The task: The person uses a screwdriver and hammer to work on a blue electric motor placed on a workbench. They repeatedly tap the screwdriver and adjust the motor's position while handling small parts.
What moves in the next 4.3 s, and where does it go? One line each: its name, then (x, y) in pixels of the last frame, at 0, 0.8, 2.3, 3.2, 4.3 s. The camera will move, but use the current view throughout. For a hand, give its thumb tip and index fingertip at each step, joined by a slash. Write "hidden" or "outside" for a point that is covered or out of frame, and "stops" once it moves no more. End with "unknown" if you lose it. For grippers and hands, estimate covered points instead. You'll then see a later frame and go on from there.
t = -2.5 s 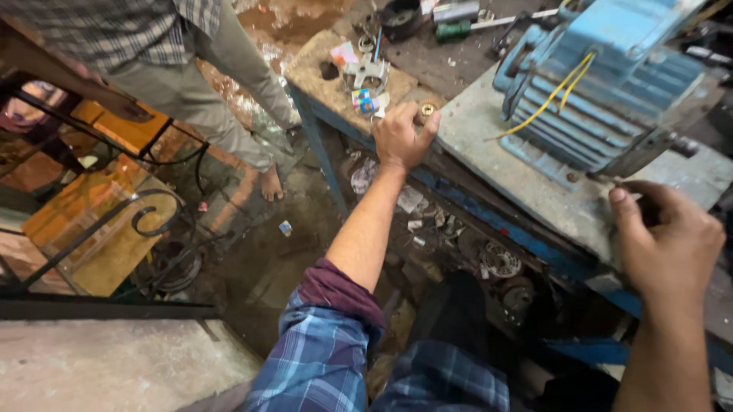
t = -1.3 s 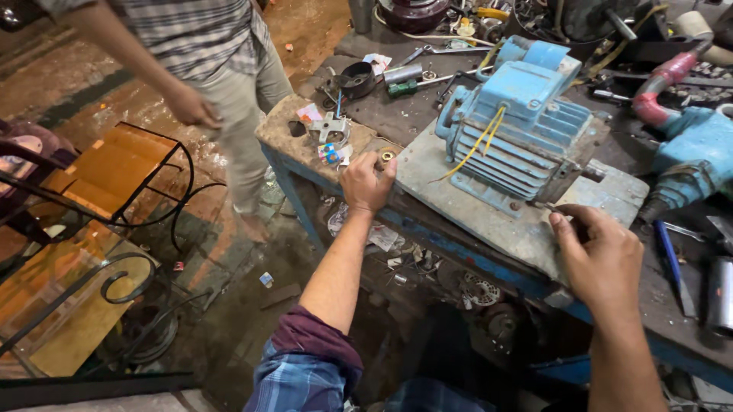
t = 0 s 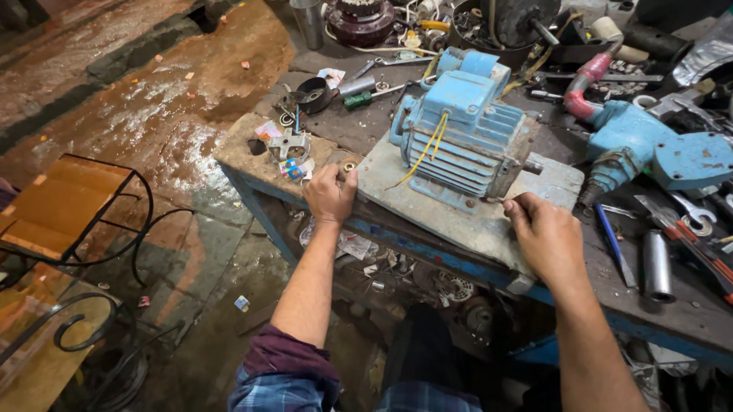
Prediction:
right hand: (507, 202)/(514, 202) (498, 216)/(502, 217) (519, 217)/(522, 221) (511, 214)/(517, 216) (564, 211)/(566, 211)

